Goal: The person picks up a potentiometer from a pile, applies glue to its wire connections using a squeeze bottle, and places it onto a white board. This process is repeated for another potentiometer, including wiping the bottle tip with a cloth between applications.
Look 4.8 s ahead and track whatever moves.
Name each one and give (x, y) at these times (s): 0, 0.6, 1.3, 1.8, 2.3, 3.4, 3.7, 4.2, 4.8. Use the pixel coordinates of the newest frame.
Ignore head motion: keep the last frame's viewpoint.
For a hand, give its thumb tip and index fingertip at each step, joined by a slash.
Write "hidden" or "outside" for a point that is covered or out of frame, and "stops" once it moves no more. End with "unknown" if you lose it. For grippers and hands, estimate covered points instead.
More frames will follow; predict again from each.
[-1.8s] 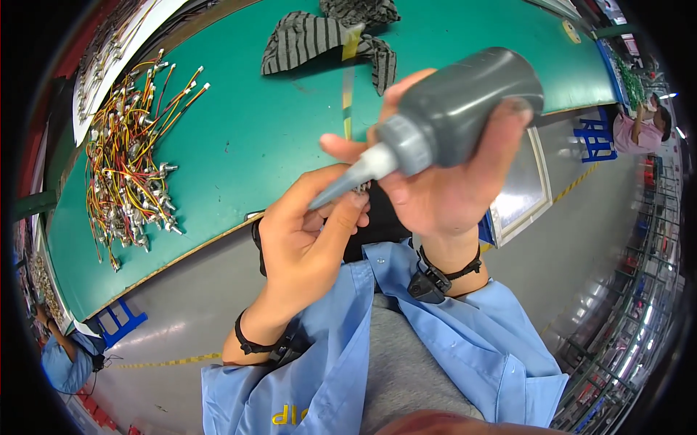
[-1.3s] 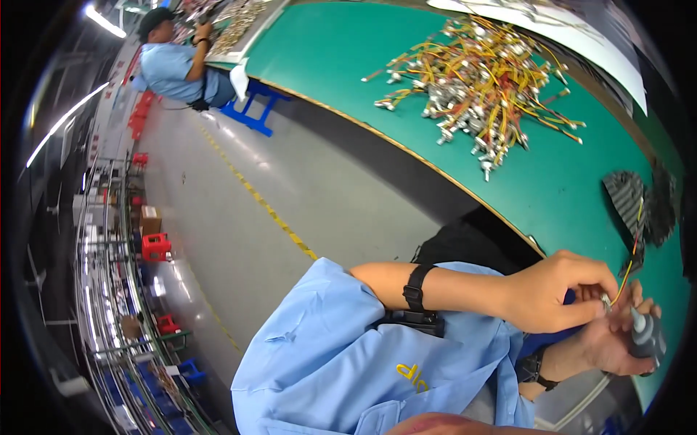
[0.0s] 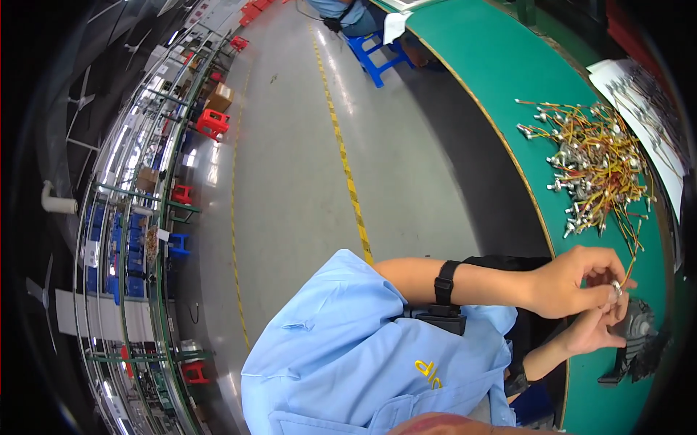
dark glue squeeze bottle: (638, 324) (587, 416) (570, 426) (569, 427) (565, 431) (562, 434) outside (566, 431) (569, 432)
potentiometer with red, yellow and black wires: (625, 277) (604, 296) (599, 314) (600, 318) (601, 325) (600, 329) (599, 335) (593, 332) (589, 331)
left hand: (610, 297)/(615, 288) (581, 321)/(598, 307) (573, 340)/(594, 328) (572, 347)/(592, 334) (574, 355)/(591, 341) (570, 356)/(589, 345) (566, 358)/(588, 349) (561, 355)/(582, 344) (559, 352)/(577, 341)
right hand: (630, 335)/(635, 296) outside/(613, 399) outside/(594, 419) outside/(596, 415) outside/(590, 420) outside/(587, 424) outside/(585, 426) outside/(589, 420) outside/(584, 426)

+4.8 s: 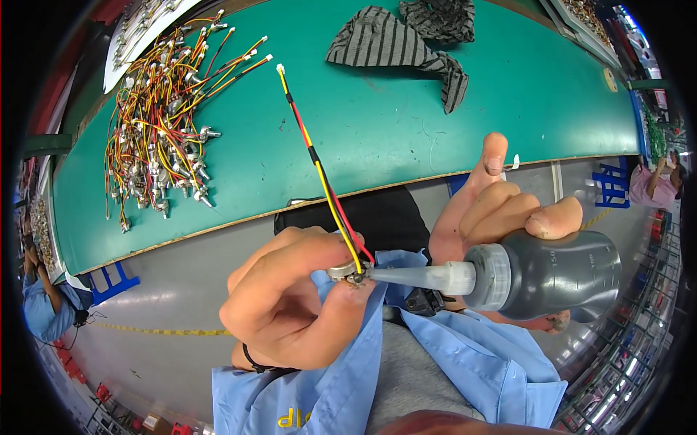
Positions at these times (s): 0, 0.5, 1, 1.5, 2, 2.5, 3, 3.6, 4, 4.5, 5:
dark glue squeeze bottle: (534, 275) (539, 278) (531, 272) (532, 269) (540, 266) (547, 221) (548, 245) (544, 244) (542, 238) (544, 218) (525, 224)
potentiometer with red, yellow and black wires: (331, 201) (333, 203) (335, 201) (335, 202) (354, 199) (375, 195) (399, 194) (402, 199) (406, 199) (409, 191) (385, 177)
left hand: (352, 278)/(338, 242) (352, 279)/(337, 241) (344, 283)/(338, 238) (347, 285)/(342, 238) (351, 285)/(352, 226) (345, 280)/(367, 205) (379, 279)/(384, 201) (380, 281)/(386, 210) (375, 283)/(395, 219) (376, 279)/(402, 206) (379, 260)/(391, 196)
right hand: (552, 298)/(541, 225) (499, 266)/(543, 225) (500, 255)/(550, 212) (512, 236)/(543, 189) (513, 207)/(522, 156) (585, 257)/(547, 171) (577, 305)/(549, 202) (572, 300)/(540, 201) (571, 288)/(539, 192) (584, 252)/(542, 170) (570, 278)/(519, 165)

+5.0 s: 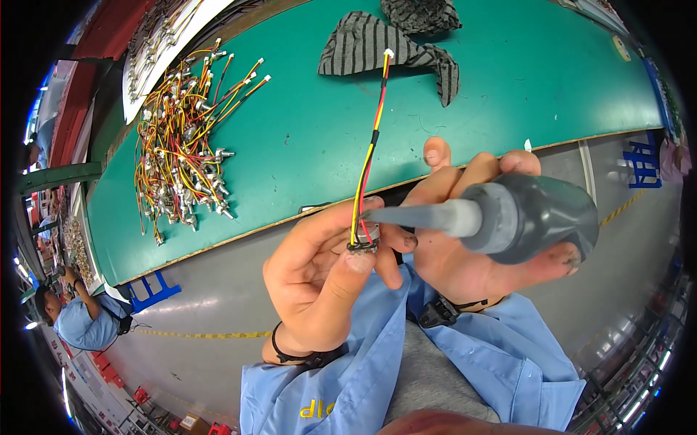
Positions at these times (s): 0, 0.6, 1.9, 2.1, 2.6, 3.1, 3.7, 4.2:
dark glue squeeze bottle: (521, 217) (519, 232) (519, 230) (516, 227) (516, 226) (515, 226) (514, 226) (536, 170)
potentiometer with red, yellow and black wires: (363, 183) (361, 183) (363, 183) (364, 182) (363, 183) (364, 183) (363, 186) (287, 135)
left hand: (361, 260)/(371, 199) (365, 262)/(365, 204) (365, 264)/(362, 212) (364, 262)/(361, 211) (364, 262)/(361, 212) (363, 263)/(358, 211) (362, 265)/(360, 213) (268, 207)/(263, 149)
right hand: (578, 276)/(508, 153) (573, 296)/(517, 161) (560, 270)/(484, 140) (561, 272)/(487, 140) (574, 270)/(502, 142) (568, 280)/(496, 146) (570, 283)/(501, 152) (586, 217)/(517, 110)

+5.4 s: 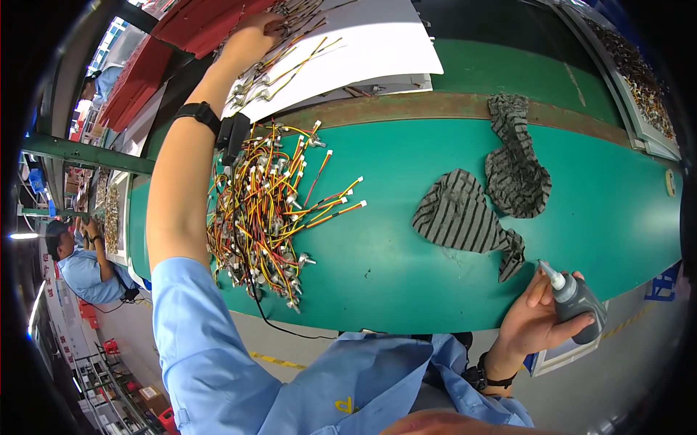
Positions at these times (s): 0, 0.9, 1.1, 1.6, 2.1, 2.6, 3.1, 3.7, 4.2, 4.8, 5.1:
dark glue squeeze bottle: (575, 302) (547, 329) (547, 330) (543, 330) (541, 325) (515, 341) (538, 341) (531, 357) (568, 249) (489, 229) (573, 306)
potentiometer with red, yellow and black wires: hidden hidden (284, 197) (227, 211) (299, 260) (428, 311) (457, 336) (449, 310) (446, 204) (442, 220) (461, 206)
left hand: (272, 30)/(276, 20) (285, 196)/(289, 192) (274, 191)/(280, 183) (207, 170)/(214, 162) (302, 242)/(307, 235) (406, 279)/(415, 276) (453, 305)/(459, 303) (440, 343)/(442, 316) (443, 221)/(440, 211) (453, 226)/(453, 215) (456, 228)/(455, 219)
right hand: (591, 318)/(577, 271) (571, 337)/(546, 293) (567, 338)/(542, 298) (566, 337)/(539, 297) (565, 336)/(538, 293) (547, 353)/(512, 310) (566, 347)/(542, 325) (559, 373)/(543, 330) (541, 246)/(544, 226) (479, 259)/(492, 224) (536, 314)/(546, 266)

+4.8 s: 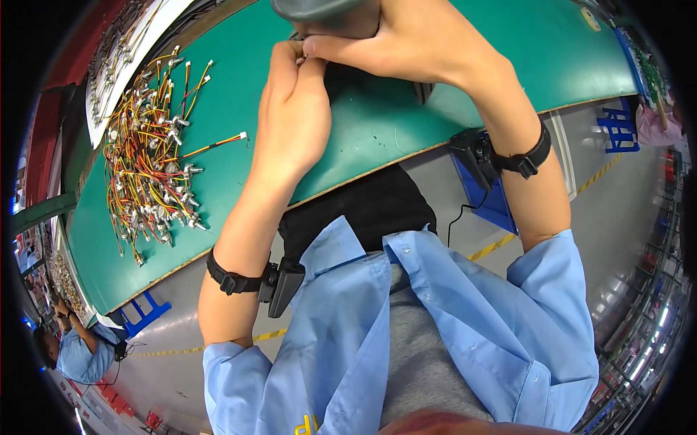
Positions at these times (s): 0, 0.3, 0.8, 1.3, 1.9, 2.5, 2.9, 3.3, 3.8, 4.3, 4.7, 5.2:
dark glue squeeze bottle: (327, 13) (480, 17) (475, 113) (415, 117) (518, 266) (525, 264) (524, 261) (523, 258) (522, 252) stops
potentiometer with red, yellow and black wires: (300, 58) (310, 32) (337, 87) (281, 127) (276, 191) (289, 230) (291, 227) (285, 215) (294, 183) (312, 177) (316, 179) (318, 183)
left hand: (308, 52)/(314, 53) (311, 51)/(316, 53) (348, 166)/(340, 141) (338, 193)/(330, 166) (316, 234)/(300, 205) (323, 244)/(310, 225) (322, 244)/(311, 223) (321, 239)/(315, 218) (338, 245)/(319, 210) (348, 253)/(331, 209) (355, 250)/(338, 207) (351, 254)/(336, 206)
right hand: (331, 44)/(335, 15) (423, 30)/outside (531, 88)/(447, 64) (467, 138)/(351, 61) (545, 356)/(533, 202) (553, 349)/(531, 208) unknown

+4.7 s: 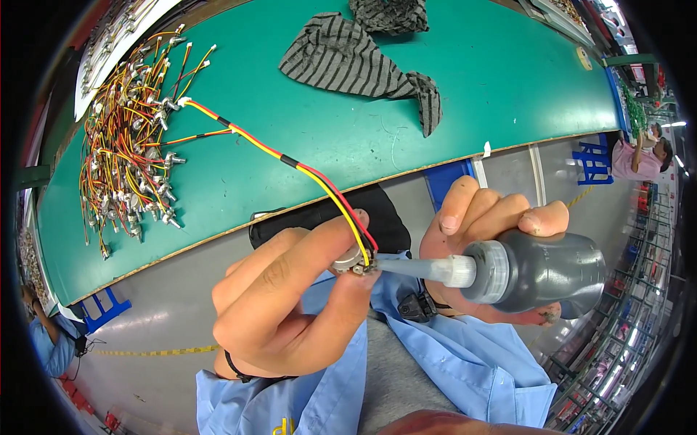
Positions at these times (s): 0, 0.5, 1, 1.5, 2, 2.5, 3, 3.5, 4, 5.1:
dark glue squeeze bottle: (527, 272) (526, 270) (528, 268) (530, 265) (531, 267) (540, 204) (533, 224) (529, 223) (533, 207) (535, 156)
potentiometer with red, yellow and black wires: (323, 183) (326, 188) (327, 191) (326, 191) (347, 193) (391, 194) (409, 175) (416, 189) (403, 176) (421, 48)
left hand: (354, 264)/(347, 216) (354, 267)/(344, 215) (353, 273)/(343, 224) (353, 274)/(340, 221) (364, 280)/(352, 210) (364, 268)/(378, 192) (381, 259)/(398, 181) (395, 272)/(412, 196) (374, 255)/(390, 183) (404, 102)/(406, 61)
right hand: (545, 341)/(541, 222) (541, 337)/(536, 225) (538, 336)/(535, 225) (543, 330)/(537, 221) (543, 333)/(537, 224) (583, 242)/(541, 153) (572, 280)/(530, 186) (562, 288)/(520, 186) (576, 234)/(530, 157) (577, 220)/(521, 90)

